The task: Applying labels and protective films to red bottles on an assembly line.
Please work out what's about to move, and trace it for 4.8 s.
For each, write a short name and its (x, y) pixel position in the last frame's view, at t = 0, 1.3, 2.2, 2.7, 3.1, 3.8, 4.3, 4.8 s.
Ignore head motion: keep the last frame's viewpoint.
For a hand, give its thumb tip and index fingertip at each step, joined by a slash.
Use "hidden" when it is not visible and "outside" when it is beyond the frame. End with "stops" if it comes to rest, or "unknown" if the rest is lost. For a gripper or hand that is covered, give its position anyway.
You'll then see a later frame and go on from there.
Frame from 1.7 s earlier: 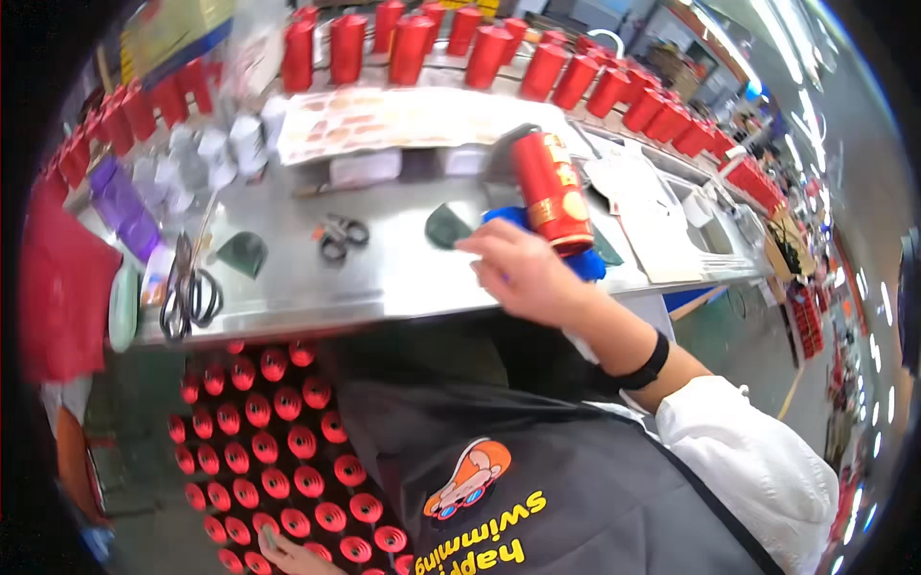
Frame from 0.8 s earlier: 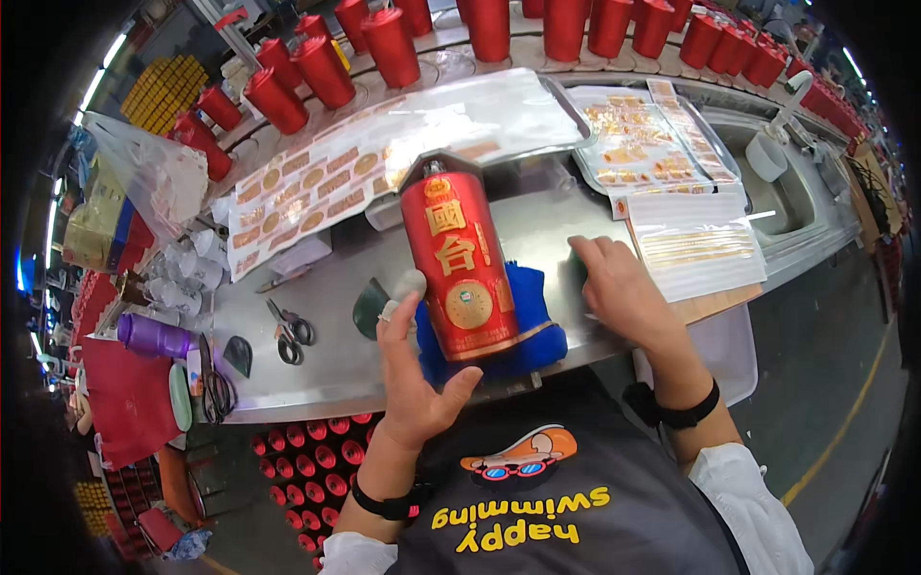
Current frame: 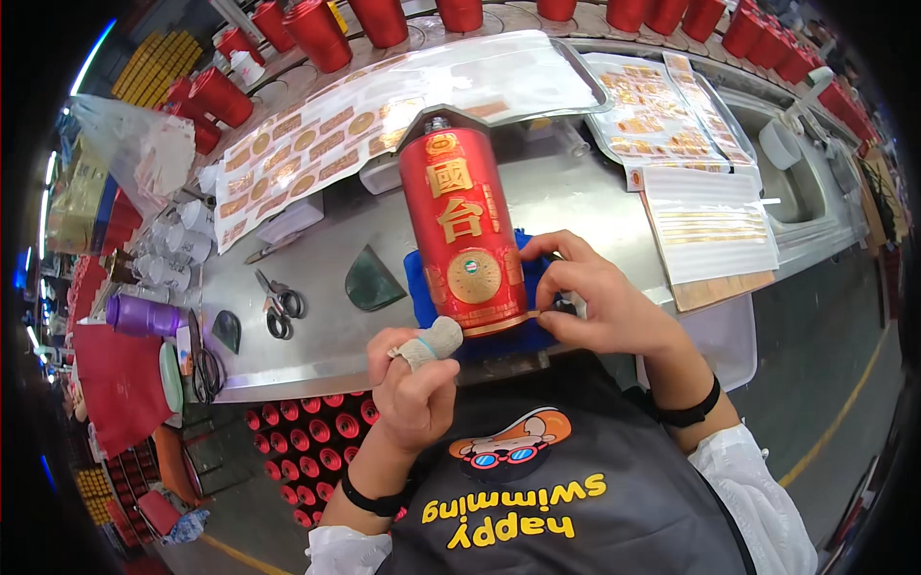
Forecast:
thin gold decal strip: (499, 325) (521, 320) (516, 318) stops
left hand: (450, 360)/(450, 362) (477, 357)/(497, 364) (481, 356)/(494, 360) (481, 356)/(494, 358) (475, 346)/(491, 360) (475, 349)/(492, 358) (473, 351)/(490, 360) (475, 343)/(488, 360)
right hand: (546, 322)/(552, 307) (561, 322)/(572, 313) (546, 320)/(558, 307) unknown

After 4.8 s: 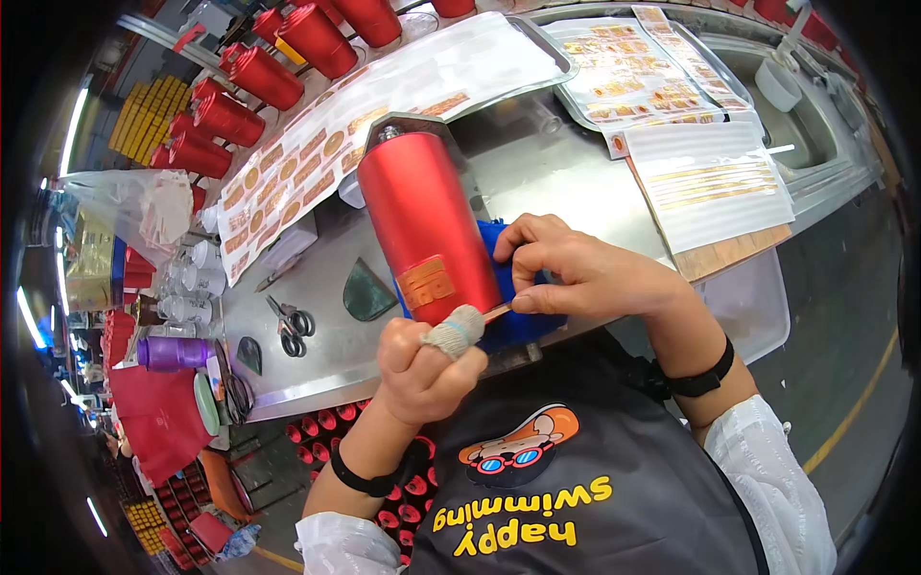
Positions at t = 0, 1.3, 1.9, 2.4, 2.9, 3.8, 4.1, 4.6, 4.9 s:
thin gold decal strip: (492, 313) (489, 315) (495, 311) (499, 308) (484, 317) (468, 326) (483, 320) (475, 322) (470, 325)
left hand: (463, 343)/(473, 360) (466, 343)/(477, 354) (466, 349)/(479, 354) (482, 348)/(489, 348) (462, 346)/(470, 349) (421, 339)/(408, 319) (459, 327)/(453, 309) (476, 324)/(455, 293) (473, 323)/(419, 271)
right hand: (521, 313)/(535, 297) (514, 314)/(529, 298) (512, 315)/(527, 299) (509, 312)/(524, 296) (510, 324)/(519, 298) (548, 310)/(524, 280) (542, 321)/(516, 286) stops

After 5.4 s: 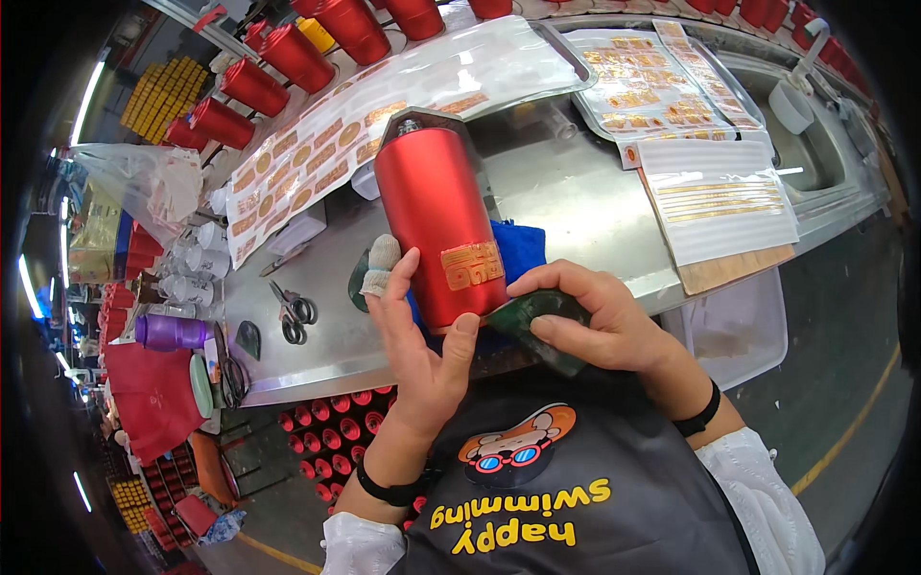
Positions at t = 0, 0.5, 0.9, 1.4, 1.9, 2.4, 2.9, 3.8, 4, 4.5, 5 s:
dark green scraper: (541, 326) (555, 324) (541, 328) (525, 265) (528, 263) (565, 293) (534, 337) (545, 330) (546, 329) (534, 334) (534, 333)
thin gold decal strip: (479, 321) (479, 320) (489, 314) (469, 322) (471, 321) (482, 319) (451, 330) (482, 320) (479, 320) (449, 329) (446, 328)
left hand: (471, 314)/(412, 254) (459, 323)/(411, 261) (464, 320)/(474, 299) (448, 326)/(433, 283) (458, 317)/(424, 270) (465, 314)/(419, 261) (480, 314)/(420, 257) (469, 317)/(413, 262) (457, 327)/(413, 281) (472, 317)/(424, 279) (469, 316)/(418, 272)
right hand: (540, 326)/(515, 291) (550, 321)/(528, 288) (539, 329)/(514, 292) (501, 329)/(510, 311) (503, 313)/(513, 309) (555, 294)/(538, 259) (538, 330)/(509, 300) (545, 320)/(519, 291) (548, 319)/(521, 290) (537, 328)/(509, 301) (535, 326)/(507, 296)

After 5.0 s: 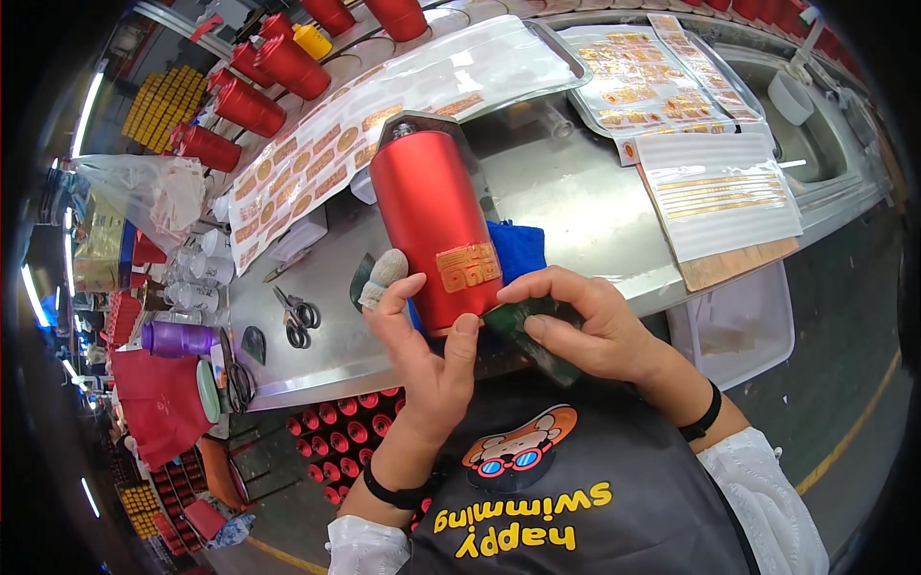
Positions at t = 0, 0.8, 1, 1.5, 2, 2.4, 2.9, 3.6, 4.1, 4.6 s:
dark green scraper: (532, 333) (532, 335) (532, 334) (543, 330) (543, 328) (560, 316) (481, 330) (486, 339) (486, 341) (493, 338)
thin gold decal strip: (443, 331) (443, 333) (441, 332) (481, 321) (481, 321) (481, 321) (462, 329) (466, 325) (461, 327) (477, 322)
left hand: (468, 317)/(416, 275) (471, 318)/(420, 275) (467, 318)/(419, 276) (451, 345)/(440, 339) (458, 357)/(465, 358) (465, 360)/(470, 354) (444, 340)/(439, 324) (463, 312)/(433, 261) (472, 317)/(415, 261) (474, 315)/(433, 260)
right hand: (533, 327)/(505, 297) (533, 327)/(504, 296) (534, 326)/(506, 297) (543, 322)/(516, 292) (545, 321)/(518, 292) (560, 310)/(541, 275) (525, 334)/(512, 323) (522, 349)/(507, 345) (526, 346)/(504, 347) (535, 346)/(510, 344)

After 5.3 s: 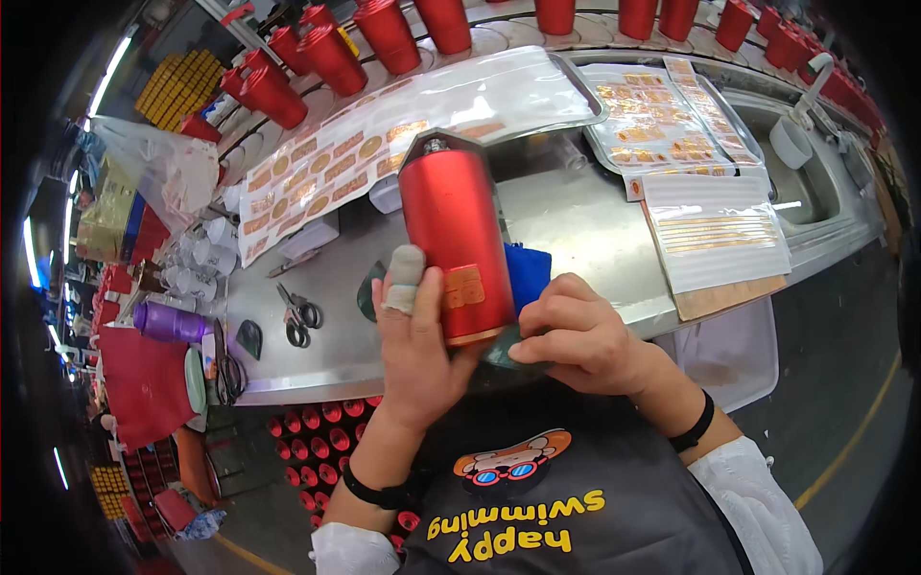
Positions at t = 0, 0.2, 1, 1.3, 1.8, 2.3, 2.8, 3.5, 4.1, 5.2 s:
dark green scraper: (505, 349) (502, 349) (504, 346) (514, 340) (529, 348) (606, 304) hidden hidden hidden (487, 141)
left hand: (480, 332)/(429, 273) (481, 327)/(428, 269) (478, 328)/(419, 269) (483, 329)/(422, 269) (477, 334)/(418, 275) (484, 362)/(498, 359) (386, 333)/(382, 312) (414, 310)/(410, 295) (242, 256)/(239, 260) (347, 146)/(364, 139)
right hand: (542, 361)/(520, 356) (541, 360)/(521, 352) (542, 353)/(526, 349) (549, 352)/(532, 343) (554, 353)/(537, 342) (610, 306)/(605, 269) (749, 160)/(765, 172) (746, 142)/(756, 147) (528, 93)/(508, 85) (411, 110)/(416, 110)

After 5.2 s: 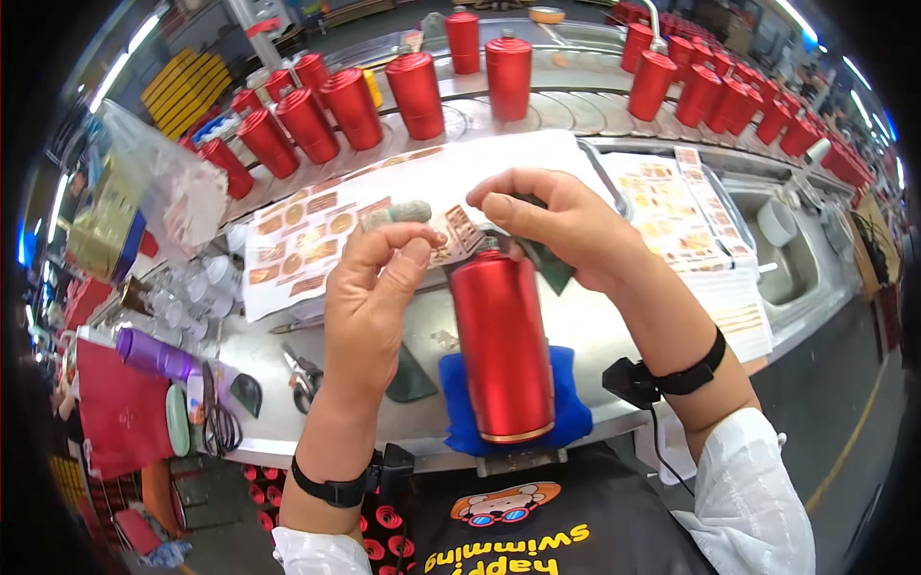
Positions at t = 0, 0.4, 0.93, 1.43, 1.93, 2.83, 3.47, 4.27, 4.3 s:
dark green scraper: (544, 253) (558, 263) (575, 151) hidden hidden (552, 259) (621, 273) (521, 269) (520, 268)
rectangular gold text decal: (453, 233) (471, 229) (516, 176) (549, 172) (542, 176) (525, 330) (570, 324) (504, 348) (505, 347)
left hand: (420, 242)/(433, 235) (435, 236)/(451, 219) (448, 244)/(446, 214) (547, 534)/(573, 567) (527, 569)/outside (525, 339)/(513, 327) (510, 420)/(451, 350) (514, 429)/(449, 344) (514, 431)/(448, 341)
right hand: (482, 213)/(473, 205) (499, 208)/(475, 227) (539, 161)/(542, 163) (553, 157)/(555, 153) (543, 164)/(549, 156) (554, 312)/(559, 298) (594, 306)/(600, 298) (500, 334)/(510, 319) (500, 330)/(510, 315)

